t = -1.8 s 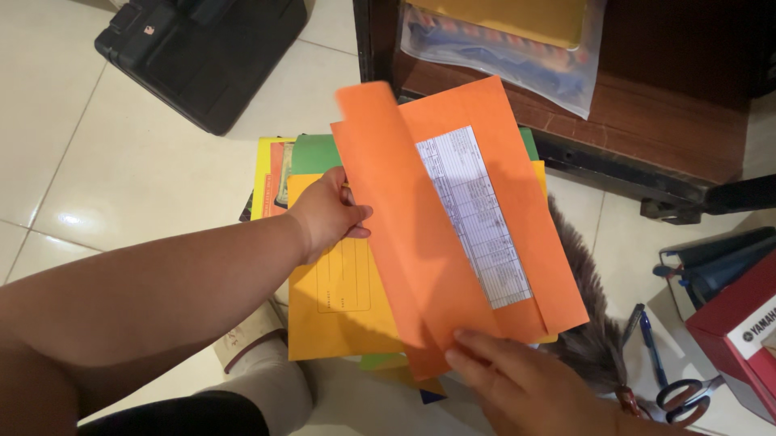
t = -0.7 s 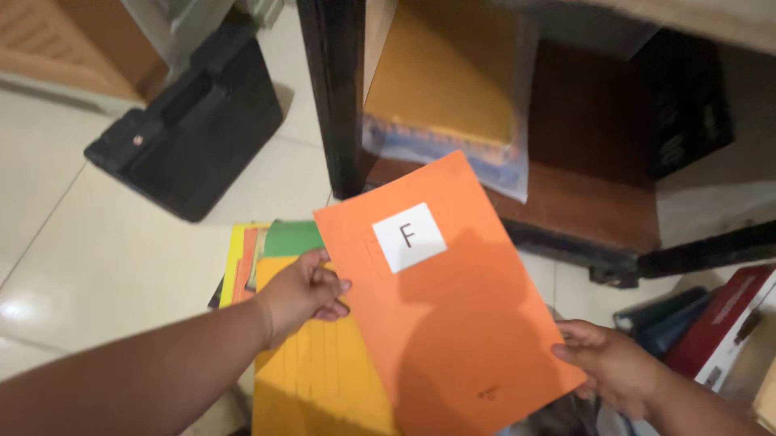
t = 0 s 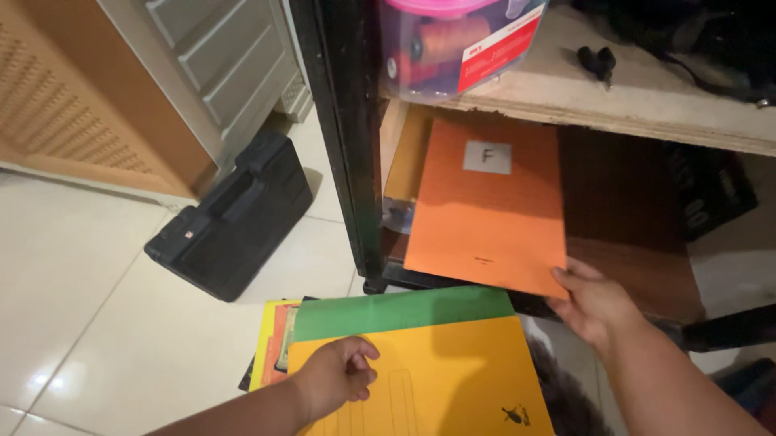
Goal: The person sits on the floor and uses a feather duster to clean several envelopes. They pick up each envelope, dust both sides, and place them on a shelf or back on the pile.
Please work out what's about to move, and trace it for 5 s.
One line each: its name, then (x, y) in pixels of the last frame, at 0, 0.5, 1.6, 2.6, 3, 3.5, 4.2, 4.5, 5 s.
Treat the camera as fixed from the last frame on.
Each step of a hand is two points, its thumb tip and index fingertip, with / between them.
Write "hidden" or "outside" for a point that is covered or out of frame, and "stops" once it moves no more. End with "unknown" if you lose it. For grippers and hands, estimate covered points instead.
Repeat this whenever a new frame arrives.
orange folder labeled F: (491, 200) (458, 148) (485, 278) stops
yellow folder: (424, 390) (424, 390) (424, 390) (428, 426) (419, 426) (423, 430) outside (431, 424) (446, 432)
feather duster: (564, 400) (564, 400) (564, 400) outside (546, 384) (476, 423) (535, 404) outside (628, 363)
left hand: (370, 376)/(373, 361) (372, 379)/(375, 365) (366, 383)/(368, 369) (321, 397)/(293, 338) (316, 393)/(297, 336) (300, 373)/(301, 355) (304, 357)/(296, 352) (327, 395)/(319, 333) (345, 397)/(341, 383)
right hand: (559, 270)/(553, 258) (520, 216)/(527, 199) (556, 273)/(548, 266) outside outside outside outside/(566, 420) outside (660, 418)/(667, 386)

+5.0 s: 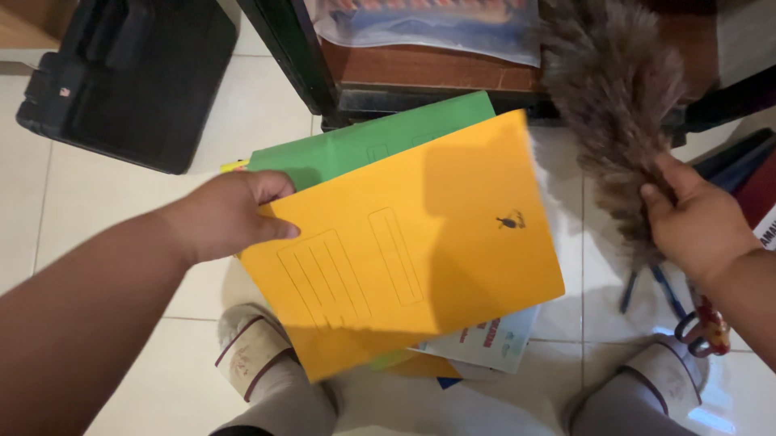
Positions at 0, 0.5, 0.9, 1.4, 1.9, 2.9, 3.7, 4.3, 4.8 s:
yellow folder: (406, 242) (466, 161) (407, 200) (409, 197) (402, 202) (393, 202) (402, 204) (387, 209) (467, 197)
feather duster: (624, 127) (697, 69) (559, 127) (510, 161) (548, 142) (534, 119) (483, 170) (439, 219) (601, 109)
left hand: (301, 234)/(295, 222) (230, 203)/(229, 197) (315, 317)/(334, 274) (305, 299)/(299, 231) (307, 298)/(311, 223) (268, 280)/(306, 257) (299, 230)/(257, 203) (264, 214)/(258, 181) (300, 192)/(271, 143)
right hand: (648, 190)/(661, 157) (695, 142)/(707, 107) (616, 215)/(604, 157) (560, 263)/(514, 196) (588, 231)/(573, 186) (589, 199)/(594, 167) (572, 265)/(549, 217) (531, 277)/(531, 228) (577, 247)/(563, 247)

